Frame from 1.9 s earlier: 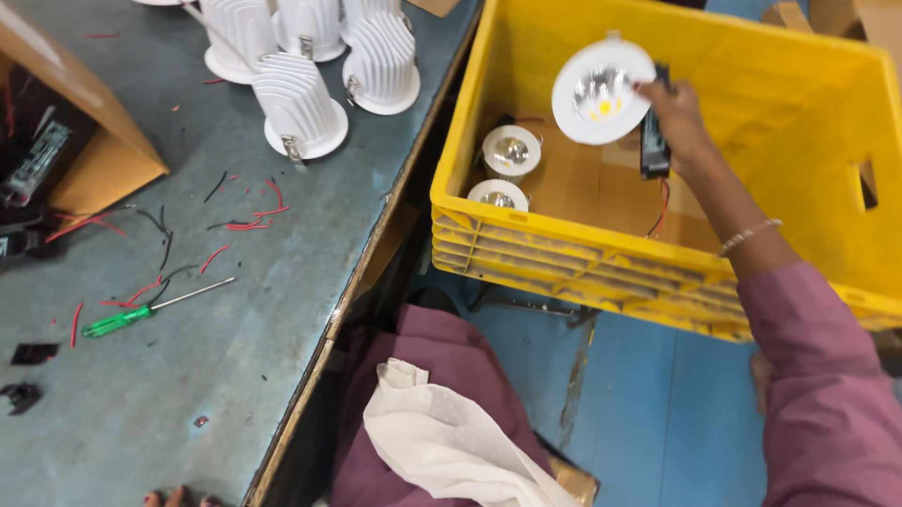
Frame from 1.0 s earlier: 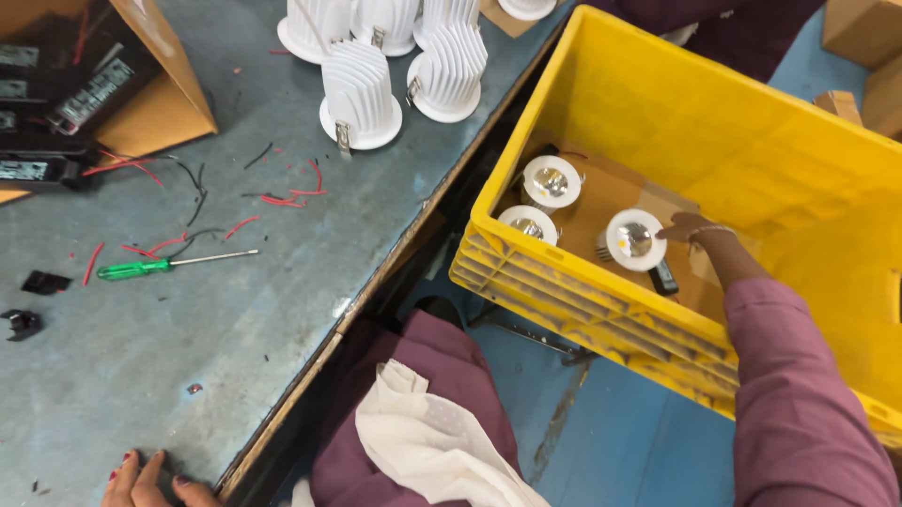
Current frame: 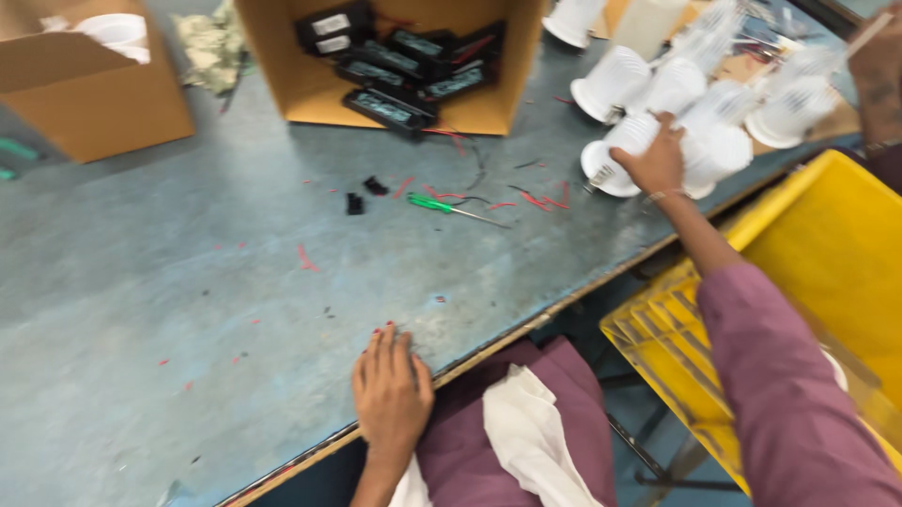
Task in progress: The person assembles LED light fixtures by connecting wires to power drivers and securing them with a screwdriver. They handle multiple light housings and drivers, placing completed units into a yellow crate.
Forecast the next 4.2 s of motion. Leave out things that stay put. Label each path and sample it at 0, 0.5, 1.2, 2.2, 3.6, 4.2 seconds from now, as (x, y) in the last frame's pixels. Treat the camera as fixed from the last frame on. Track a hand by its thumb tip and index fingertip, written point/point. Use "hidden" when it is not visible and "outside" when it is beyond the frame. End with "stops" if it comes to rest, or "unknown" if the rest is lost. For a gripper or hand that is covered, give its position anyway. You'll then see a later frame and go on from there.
white ribbed light housing with cable: (624, 152) (480, 280) (297, 311) (297, 244) (279, 288) (276, 289)
left hand: (413, 357)/(403, 335) (428, 348)/(377, 264) (278, 320)/(245, 274) (415, 261)/(412, 238) (400, 297)/(399, 294) (395, 288)/(397, 287)
right hand: (603, 148)/(655, 103) (505, 288)/(516, 224) (421, 295)/(414, 289) (431, 255)/(435, 253) (424, 292)/(417, 280) (422, 291)/(422, 294)

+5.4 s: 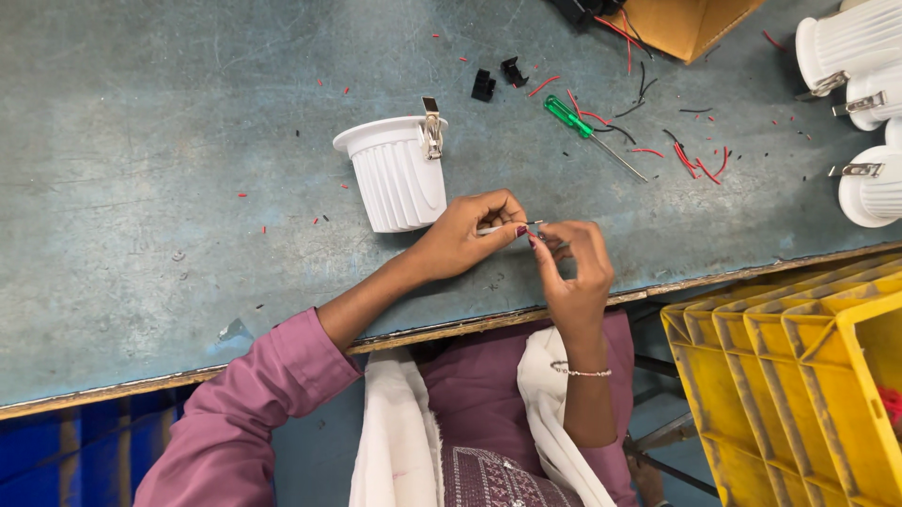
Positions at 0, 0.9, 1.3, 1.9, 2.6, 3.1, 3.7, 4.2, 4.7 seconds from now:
black LED driver with printed face: hidden hidden hidden hidden hidden hidden outside (552, 59) (637, 96)
left hand: (519, 232)/(516, 228) (520, 240)/(520, 244) (513, 254)/(517, 262) (513, 263)/(513, 269) (512, 264)/(514, 271) (518, 256)/(518, 253) (521, 242)/(525, 232) (523, 251)/(525, 241) (515, 234)/(521, 221)
right hand: (539, 240)/(547, 229) (553, 241)/(558, 235) (530, 259)/(537, 247) (530, 273)/(534, 268) (528, 272)/(538, 256) (559, 234)/(559, 230) outside (564, 79)/(569, 48) (625, 132)/(650, 95)

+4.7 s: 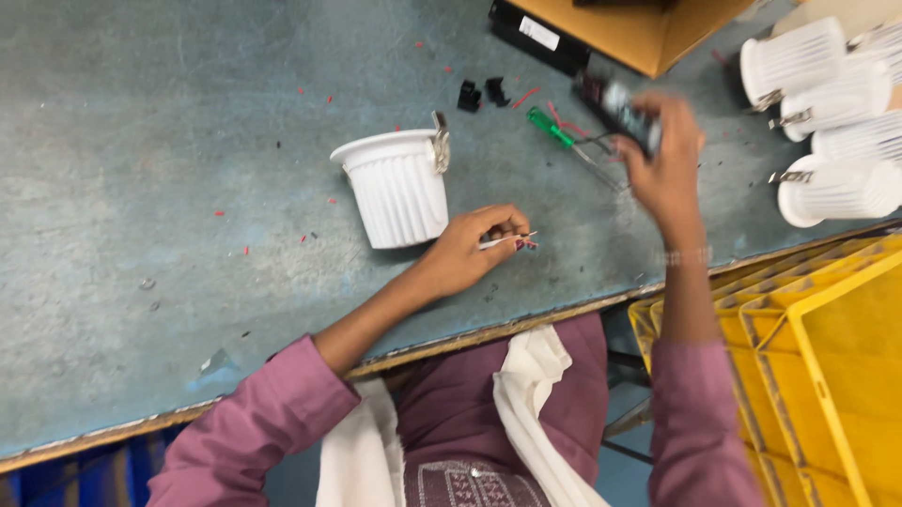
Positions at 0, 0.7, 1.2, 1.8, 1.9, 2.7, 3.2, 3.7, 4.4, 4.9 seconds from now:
black LED driver with printed face: (624, 113) (553, 254) stops
green-handled screwdriver: (574, 144) (566, 142) (649, 244) (602, 269) (602, 269) (588, 271) stops
left hand: (516, 246)/(521, 234) (499, 252)/(498, 236) (488, 249)/(492, 241) (494, 253)/(493, 246) (493, 251)/(493, 246) (493, 252)/(494, 246) (494, 255)/(494, 246) stops
right hand: (610, 146)/(636, 112) (540, 137)/(543, 108) (780, 230)/(726, 254) (713, 242)/(664, 290) (711, 242)/(663, 292) (670, 255)/(652, 296) (670, 259)/(651, 299) (679, 259)/(658, 299) (666, 254)/(653, 292) (679, 256)/(660, 294)

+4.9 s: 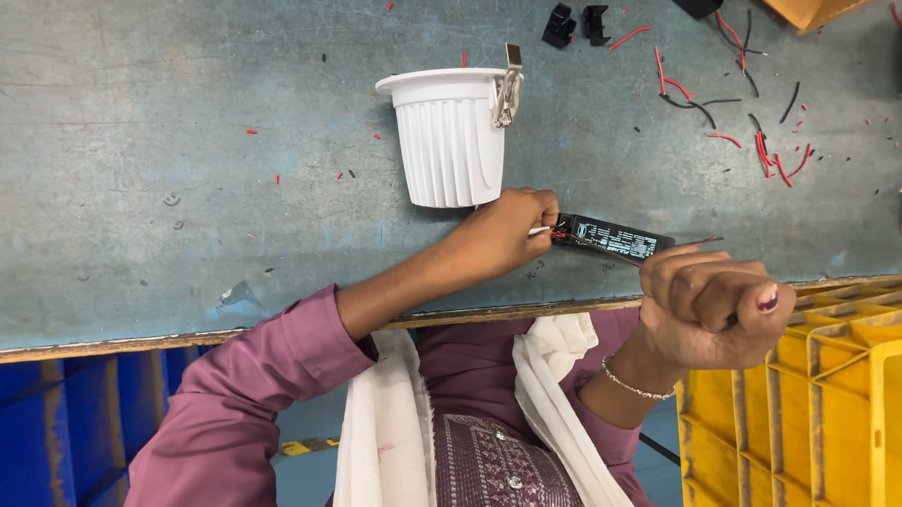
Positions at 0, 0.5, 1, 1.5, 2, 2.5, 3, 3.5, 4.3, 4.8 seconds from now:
left hand: (543, 236)/(541, 227) (544, 240)/(543, 227) (546, 241)/(543, 229) (544, 239)/(543, 232) (551, 235)/(545, 227) (553, 234)/(548, 227) (551, 235)/(548, 226) (540, 230)/(542, 230) (553, 238)/(552, 227) (545, 255)/(551, 243)
right hand: (777, 288)/(731, 319) (773, 286)/(731, 320) (783, 286)/(737, 322) (766, 277)/(733, 313) (797, 280)/(740, 317) (784, 283)/(738, 319) (769, 270)/(732, 307) (793, 270)/(739, 309) (740, 276)/(715, 308) (718, 240)/(683, 288)

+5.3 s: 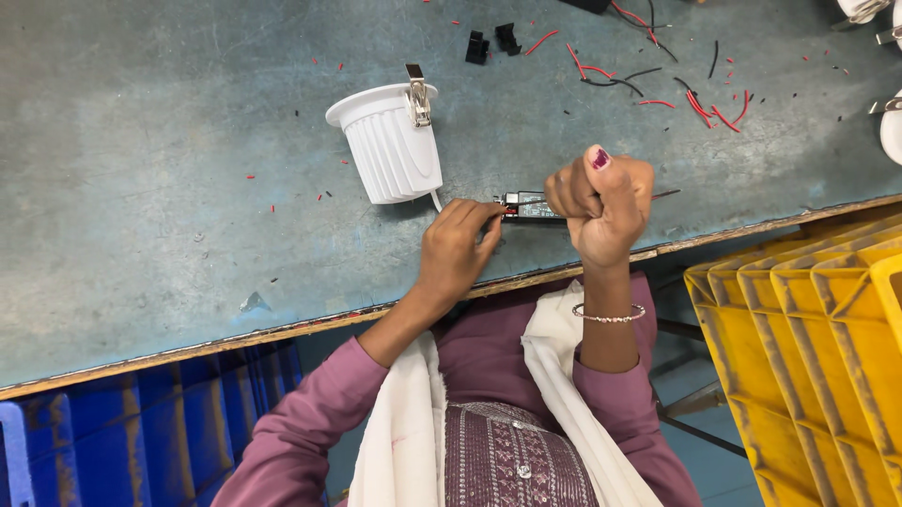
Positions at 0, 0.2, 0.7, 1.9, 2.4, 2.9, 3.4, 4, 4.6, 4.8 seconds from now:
green-handled screwdriver: (555, 200) (554, 199) (559, 199) (568, 200) (573, 199) (574, 203) (567, 203) (566, 201) (622, 135) (617, 135)
left hand: (498, 221)/(497, 209) (498, 220)/(499, 208) (498, 214)/(501, 208) (498, 224)/(501, 208) (490, 205)/(491, 205) (491, 206)/(491, 206) (505, 204)/(492, 211) (508, 205)/(487, 218) (493, 208)/(488, 202) (491, 212)/(489, 201)
right hand: (605, 156)/(606, 212) (603, 156)/(602, 209) (611, 154)/(608, 208) (625, 156)/(617, 210) (638, 152)/(625, 208) (647, 167)/(638, 219) (619, 164)/(622, 212) (615, 160)/(618, 209) (580, 108)/(601, 138) (555, 113)/(564, 115)

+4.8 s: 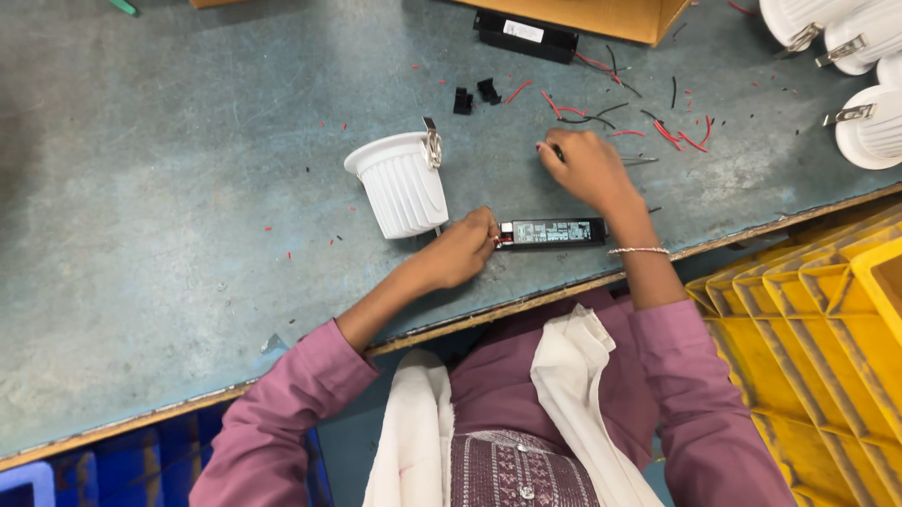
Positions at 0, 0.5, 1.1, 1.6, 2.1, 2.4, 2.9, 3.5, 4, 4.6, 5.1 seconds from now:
white ribbed light housing with cable: (400, 184) (400, 184) (400, 184) (400, 184) (386, 188) (378, 186) stops
black LED driver with printed face: (552, 232) (552, 232) (552, 232) (552, 232) (556, 229) (556, 231) (556, 231) (548, 239) (530, 245) (523, 247) (512, 247)
small black plastic end cap: (488, 90) (480, 91) (509, 125) (505, 152) (488, 223) (488, 227) (488, 222) (491, 221) (492, 231) (487, 231) (484, 229)
left hand: (491, 241)/(489, 232) (490, 244)/(490, 233) (490, 248)/(488, 236) (488, 247)/(486, 235) (485, 248)/(483, 238) (486, 249)/(484, 238) (485, 249)/(482, 238) (478, 248)/(475, 238) (471, 248)/(472, 215) (489, 253)/(489, 233) (487, 251)/(483, 236)
right hand: (541, 148)/(549, 149) (499, 109)/(474, 75) (517, 139)/(522, 117) (538, 179)/(500, 141) (511, 247)/(502, 212) (509, 253)/(504, 220) (507, 247)/(503, 215) (494, 252)/(498, 219) (482, 262)/(489, 227) (482, 270)/(490, 235) (489, 261)/(517, 227)

